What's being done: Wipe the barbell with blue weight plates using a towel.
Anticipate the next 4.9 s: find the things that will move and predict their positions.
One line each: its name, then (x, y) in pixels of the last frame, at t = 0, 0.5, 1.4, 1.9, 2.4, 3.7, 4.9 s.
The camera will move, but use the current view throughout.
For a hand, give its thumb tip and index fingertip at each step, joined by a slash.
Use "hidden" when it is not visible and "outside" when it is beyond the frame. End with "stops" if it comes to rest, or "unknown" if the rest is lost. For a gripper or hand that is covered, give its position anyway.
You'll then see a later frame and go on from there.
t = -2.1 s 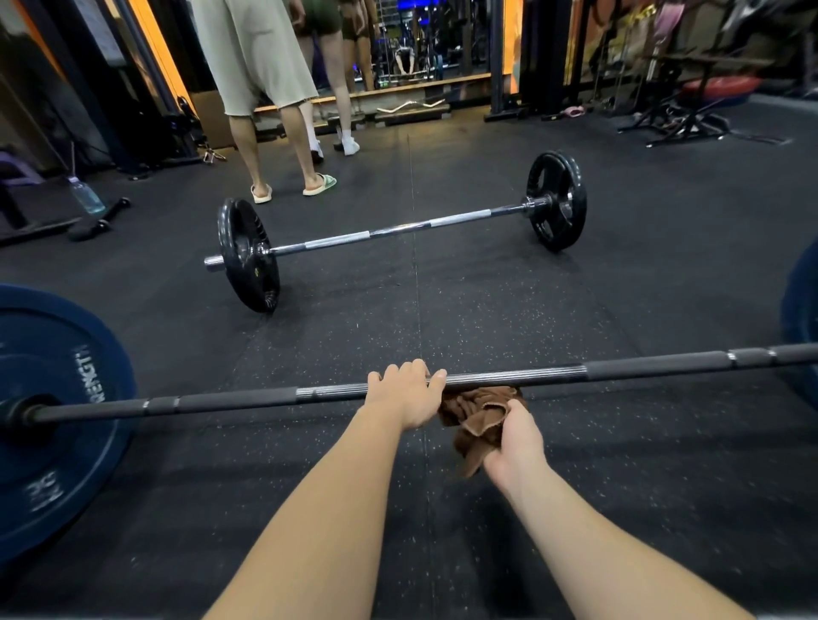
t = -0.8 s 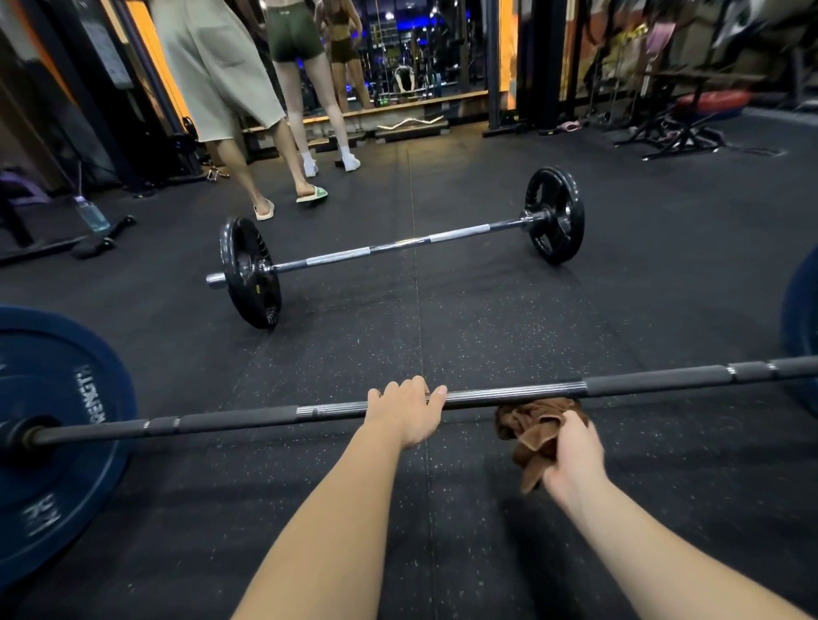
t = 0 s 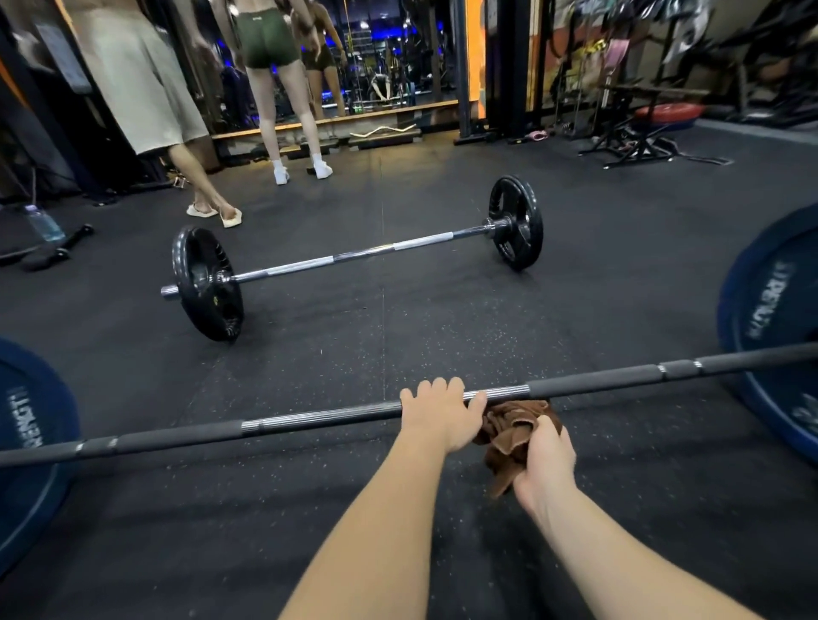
brown towel: (511, 437) (499, 440) (541, 430) (565, 428) (548, 428) (655, 409) (637, 414)
left hand: (476, 395)/(452, 397) (476, 395)/(457, 388) (476, 393)/(458, 394) (476, 388)/(458, 402) (476, 389)/(458, 396) (555, 387)/(520, 387) (560, 388)/(527, 395)
right hand: (534, 430)/(525, 414) (519, 429)/(515, 412) (570, 425)/(566, 406) (593, 415)/(588, 401) (574, 415)/(567, 403) (686, 397)/(677, 387) (671, 404)/(660, 389)

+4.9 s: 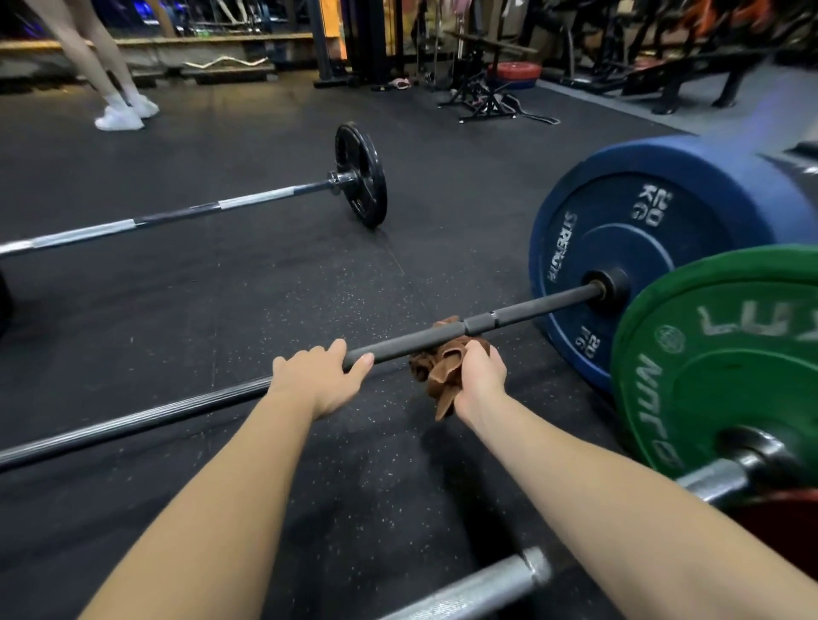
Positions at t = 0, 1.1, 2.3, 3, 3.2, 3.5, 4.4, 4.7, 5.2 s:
brown towel: (442, 367) (579, 326) (515, 354) (469, 349) (446, 362) (499, 331) (400, 372) (461, 354) (390, 378)
right hand: (469, 353)/(461, 340) (600, 315)/(606, 304) (519, 331)/(521, 317) (482, 333)/(495, 314) (464, 330)/(464, 317) (509, 315)/(517, 306) (408, 349)/(409, 333) (463, 319)/(463, 319) (392, 351)/(397, 342)

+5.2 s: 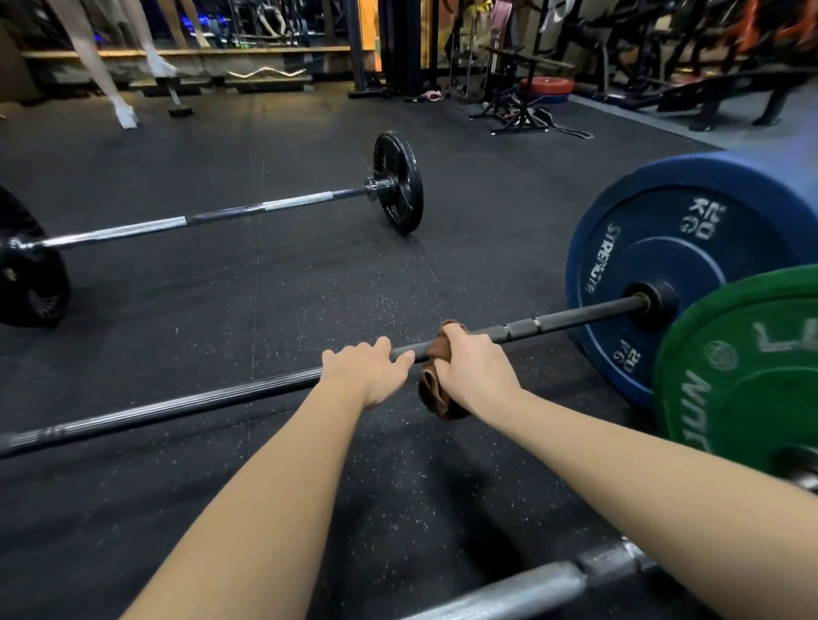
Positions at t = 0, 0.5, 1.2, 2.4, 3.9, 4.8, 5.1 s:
brown towel: (436, 378) (434, 386) (358, 403) (321, 412) (253, 435) stops
left hand: (404, 348)/(381, 357) (345, 351)/(350, 324) (217, 387)/(216, 389) (219, 386)/(211, 390) (238, 396)/(242, 371) (239, 404)/(236, 376) (216, 391)/(239, 375)
right hand: (439, 352)/(444, 344) (419, 348)/(430, 343) (354, 367)/(361, 364) (312, 395)/(321, 367) (255, 397)/(253, 393) (233, 401)/(271, 368) (276, 418)/(285, 368)

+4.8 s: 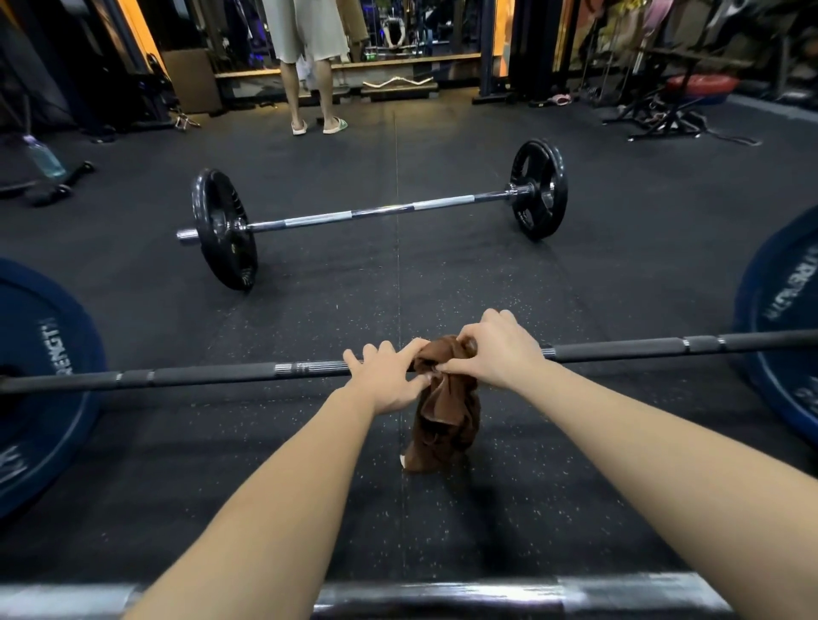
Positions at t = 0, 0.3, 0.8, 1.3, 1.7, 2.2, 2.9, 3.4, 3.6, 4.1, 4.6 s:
brown towel: (441, 403) (441, 400) (377, 399) (370, 506) (380, 501) (466, 408) (367, 359) (431, 368) (369, 365) (424, 364) (329, 375)
left hand: (432, 371)/(425, 348) (417, 357)/(431, 348) (328, 343)/(333, 346) (374, 499)/(344, 445) (369, 499)/(363, 491) (462, 384)/(432, 357) (348, 360)/(336, 334) (430, 380)/(419, 346) (371, 389)/(356, 354) (422, 399)/(413, 361) (333, 391)/(315, 362)
right hand: (436, 368)/(458, 346) (456, 389)/(462, 348) (448, 381)/(472, 343) (453, 385)/(469, 344) (456, 386)/(471, 347) (478, 361)/(477, 353) (468, 363)/(474, 353) stops

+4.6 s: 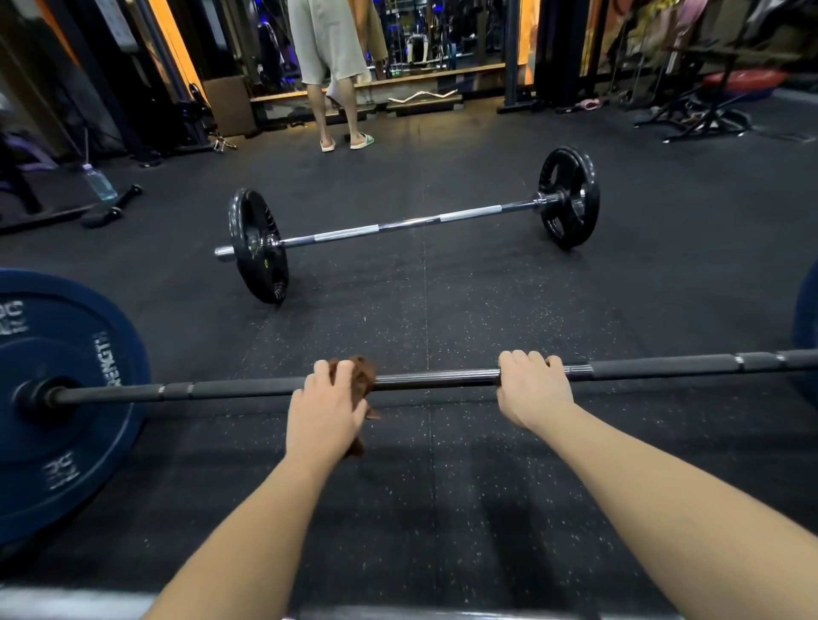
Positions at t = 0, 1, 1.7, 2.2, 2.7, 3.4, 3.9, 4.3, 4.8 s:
brown towel: (359, 390) (342, 383) (407, 415) (311, 398) (417, 409) (274, 404) (283, 384) (256, 410) (345, 424)
left hand: (363, 406)/(345, 377) (344, 401)/(321, 380) (397, 396)/(384, 373) (306, 395)/(290, 379) (408, 391)/(393, 373) (267, 400)/(258, 381) (266, 397)/(261, 379) (240, 403)/(237, 379) (314, 398)/(313, 378)
right hand: (505, 381)/(506, 369) (508, 382)/(508, 369) (494, 380)/(511, 370) (496, 380)/(510, 372) (498, 379)/(510, 373) (500, 380)/(512, 379) (337, 402)/(358, 383) (333, 389)/(351, 375) (352, 385)/(352, 378)

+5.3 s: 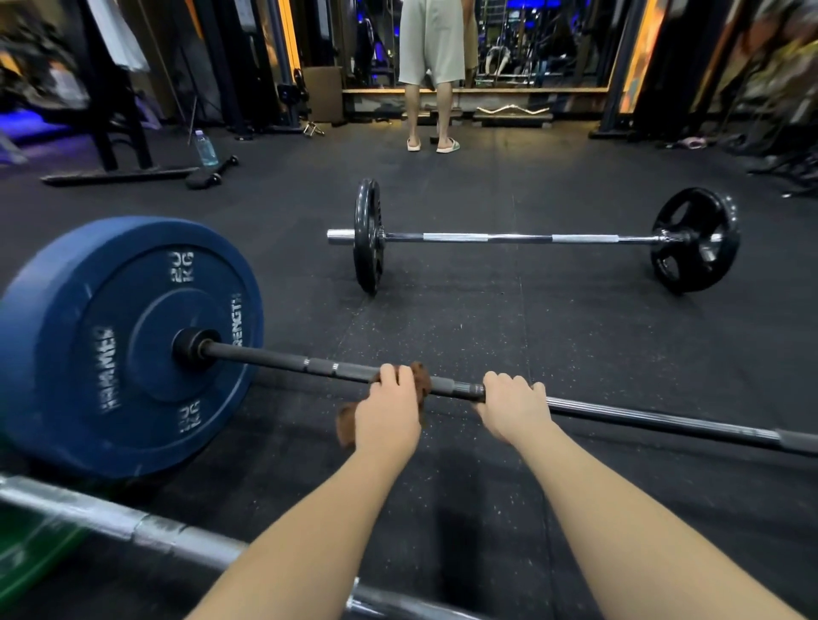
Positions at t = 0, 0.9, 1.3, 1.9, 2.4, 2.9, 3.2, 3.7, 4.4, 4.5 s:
brown towel: (412, 387) (429, 392) (353, 389) (419, 398) (276, 366) (327, 367) (261, 356) (267, 361) (294, 393) (251, 340)
left hand: (411, 405)/(402, 373) (423, 410)/(411, 379) (341, 388)/(333, 372) (392, 397)/(388, 376) (276, 376)/(260, 363) (323, 368)/(312, 363) (254, 354)/(247, 355) (248, 357)/(242, 353) (257, 363)/(245, 355) (233, 318)/(219, 302)

